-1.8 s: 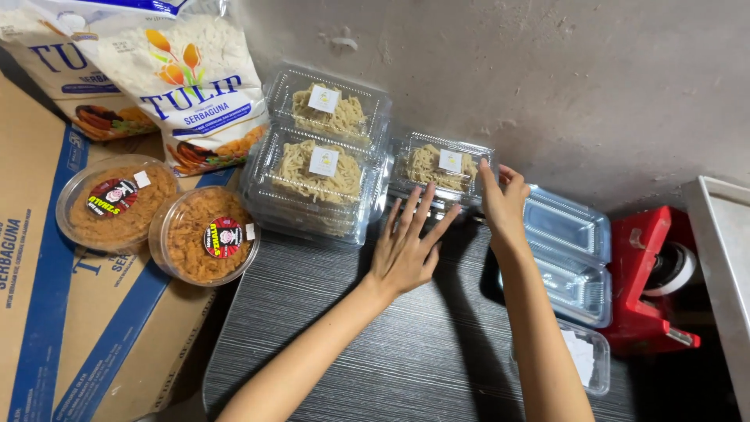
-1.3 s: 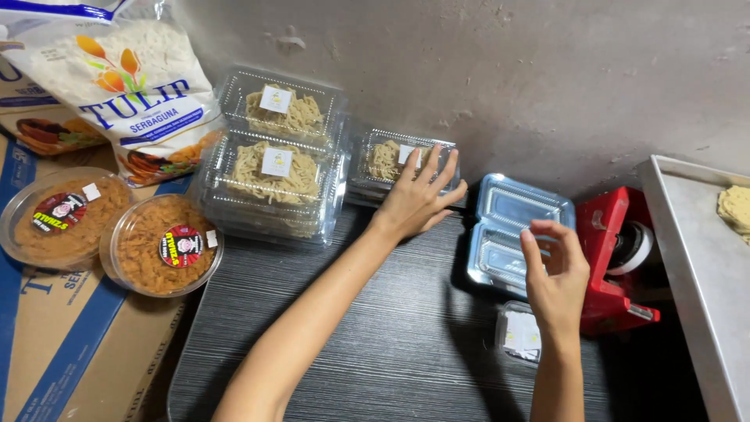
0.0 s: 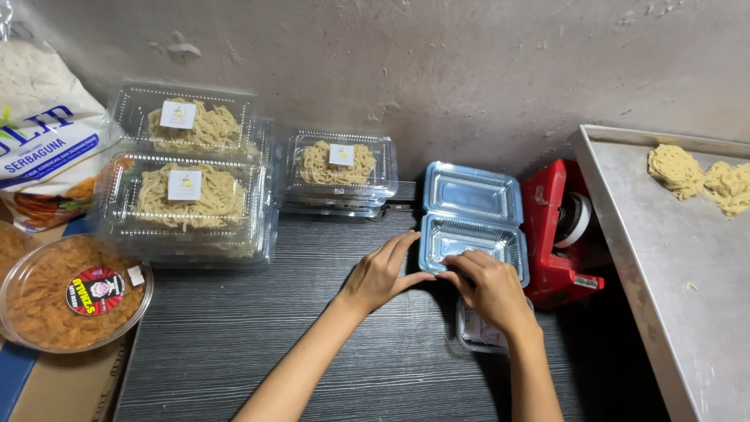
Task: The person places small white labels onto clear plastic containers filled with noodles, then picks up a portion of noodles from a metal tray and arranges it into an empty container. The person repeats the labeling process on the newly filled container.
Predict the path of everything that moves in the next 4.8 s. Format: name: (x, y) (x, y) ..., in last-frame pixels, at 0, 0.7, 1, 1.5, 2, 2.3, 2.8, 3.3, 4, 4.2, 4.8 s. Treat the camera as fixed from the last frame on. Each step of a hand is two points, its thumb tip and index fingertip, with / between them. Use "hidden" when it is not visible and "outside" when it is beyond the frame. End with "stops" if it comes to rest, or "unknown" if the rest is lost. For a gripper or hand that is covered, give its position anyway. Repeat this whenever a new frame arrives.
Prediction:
clear plastic clamshell container: (472, 223) (472, 224) (477, 223) (481, 206) (469, 296) (426, 308) (397, 309) (389, 306) (498, 206) (469, 230) (464, 231)
left hand: (432, 275)/(421, 234) (429, 275)/(414, 247) (429, 281)/(414, 253) (440, 279)/(425, 252) (465, 368)/(454, 298) outside/(403, 306) (409, 415)/(378, 305) (403, 393)/(370, 308) (357, 382)/(320, 306) (358, 381)/(320, 303) (369, 385)/(332, 303)
right hand: (444, 272)/(443, 264) (446, 271)/(441, 262) (459, 255)/(449, 251) (509, 251)/(497, 248) (517, 346)/(496, 302) (454, 354)/(450, 310) (427, 352)/(417, 317) (420, 346)/(434, 312) (508, 280)/(501, 283) (454, 275)/(447, 263) (366, 357)/(371, 335)

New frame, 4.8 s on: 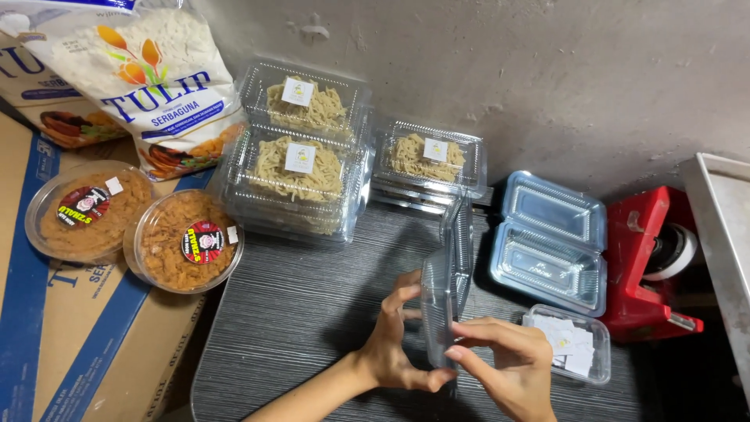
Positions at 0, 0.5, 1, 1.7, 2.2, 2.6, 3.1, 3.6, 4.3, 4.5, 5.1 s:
clear plastic clamshell container: (450, 291) (449, 291) (456, 290) (567, 338) (498, 354) (449, 338) (427, 331) (428, 330) (447, 310) stops
clear plastic clamshell container: (445, 291) (444, 291) (448, 294) (441, 301) (385, 283) (396, 284) (506, 285) (554, 237) (560, 242) stops
left hand: (448, 377)/(420, 291) (447, 376)/(417, 292) (443, 383)/(431, 313) (398, 353)/(382, 266) (406, 373)/(416, 325) (417, 392)/(371, 336) (465, 407)/(475, 328) (435, 342)/(446, 319) outside/(703, 419) outside outside
right hand: (445, 349)/(453, 328) (458, 341)/(452, 324) (459, 348)/(454, 359) (615, 351)/(590, 348) outside/(502, 398) (409, 421)/(417, 377) (477, 347)/(493, 347) (494, 292)/(512, 256) unknown

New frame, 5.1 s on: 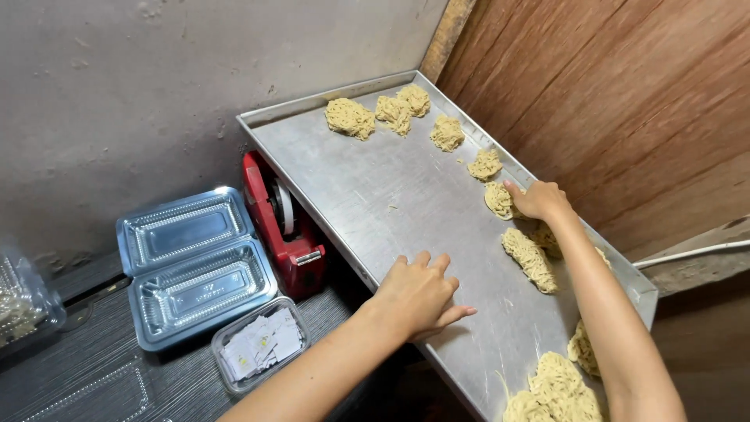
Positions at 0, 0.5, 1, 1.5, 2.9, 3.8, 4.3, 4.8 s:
portion of yellow noodles: (511, 202) (513, 203) (512, 188) (273, 259) outside outside outside outside
left hand: (471, 310)/(444, 292) (466, 302)/(444, 286) (449, 306)/(429, 294) (153, 294)/(242, 254) outside outside outside outside
right hand: (504, 186)/(534, 196) (511, 193)/(538, 197) (528, 185)/(534, 176) (269, 238)/(256, 225) outside outside outside outside

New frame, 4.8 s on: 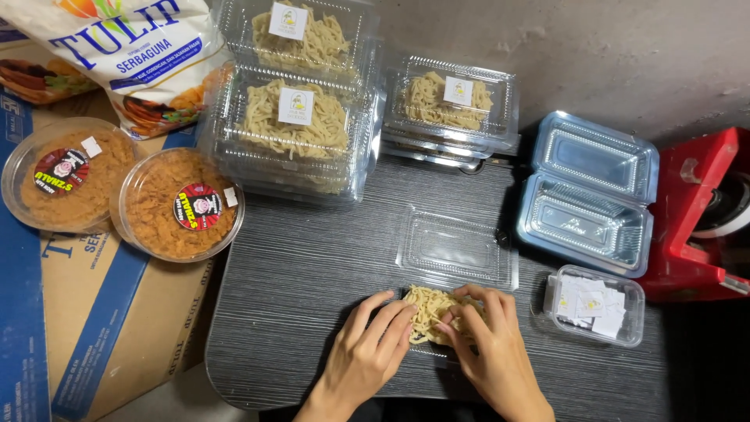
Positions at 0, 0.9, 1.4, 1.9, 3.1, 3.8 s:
left hand: (408, 324)/(412, 306) (429, 313)/(440, 314) (445, 320)/(447, 321) (434, 316)/(434, 297) (402, 320)/(402, 302) (399, 320)/(401, 304)
right hand: (441, 327)/(450, 317) (467, 341)/(472, 328) (465, 332)/(471, 304) (457, 313)/(465, 311) (425, 301)/(431, 299) (448, 316)/(458, 315)

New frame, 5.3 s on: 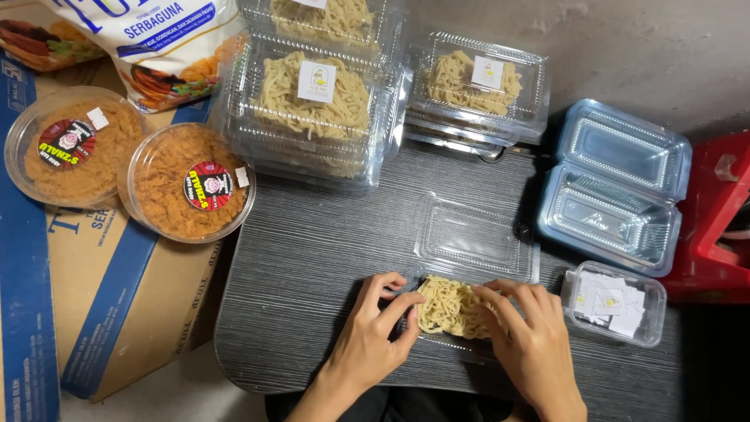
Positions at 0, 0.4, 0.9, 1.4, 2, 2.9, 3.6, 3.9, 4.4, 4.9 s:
left hand: (416, 312)/(422, 303) (415, 312)/(422, 303) (416, 312)/(422, 301) (416, 310)/(422, 298) (408, 314)/(415, 293) (412, 316)/(413, 298) (420, 316)/(425, 299) (449, 327)/(446, 319) (466, 318)/(464, 322) (474, 317)/(469, 317)
right hand: (478, 307)/(478, 289) (430, 326)/(446, 315) (441, 318)/(449, 313) (454, 312)/(457, 308) (416, 321)/(425, 314) (433, 314)/(441, 302) (497, 325)/(504, 303) (495, 326)/(492, 310) (484, 333)/(484, 326) (496, 335)/(496, 331)

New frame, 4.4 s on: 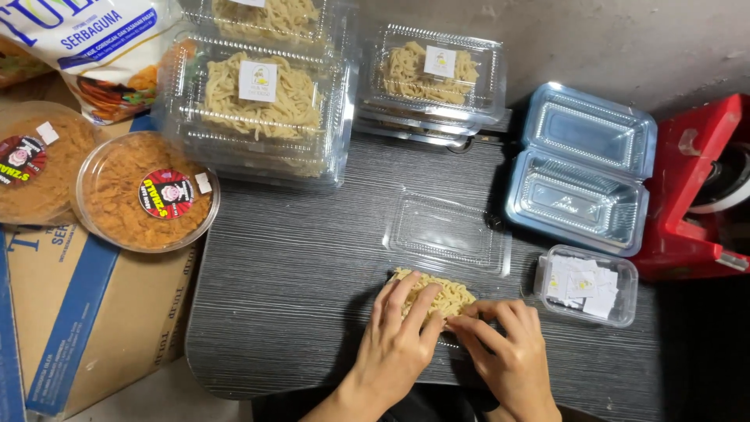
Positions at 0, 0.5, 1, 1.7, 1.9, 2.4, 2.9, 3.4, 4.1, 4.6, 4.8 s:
left hand: (434, 310)/(433, 314) (442, 309)/(438, 309) (436, 306)/(434, 305) (446, 317)/(437, 327) (443, 326)/(442, 311) (441, 327)/(456, 311) (440, 332)/(458, 311) (435, 312)/(431, 306) (427, 299)/(436, 293) (431, 308)/(421, 305) (429, 304)/(427, 291)
right hand: (456, 325)/(454, 317) (464, 325)/(465, 321) (465, 320)/(462, 310) (457, 325)/(457, 309) (458, 326)/(457, 308) (453, 324)/(453, 311) (460, 342)/(455, 333) (446, 308)/(455, 303) (438, 306)/(446, 298) (450, 306)/(450, 294) (440, 304)/(447, 296)

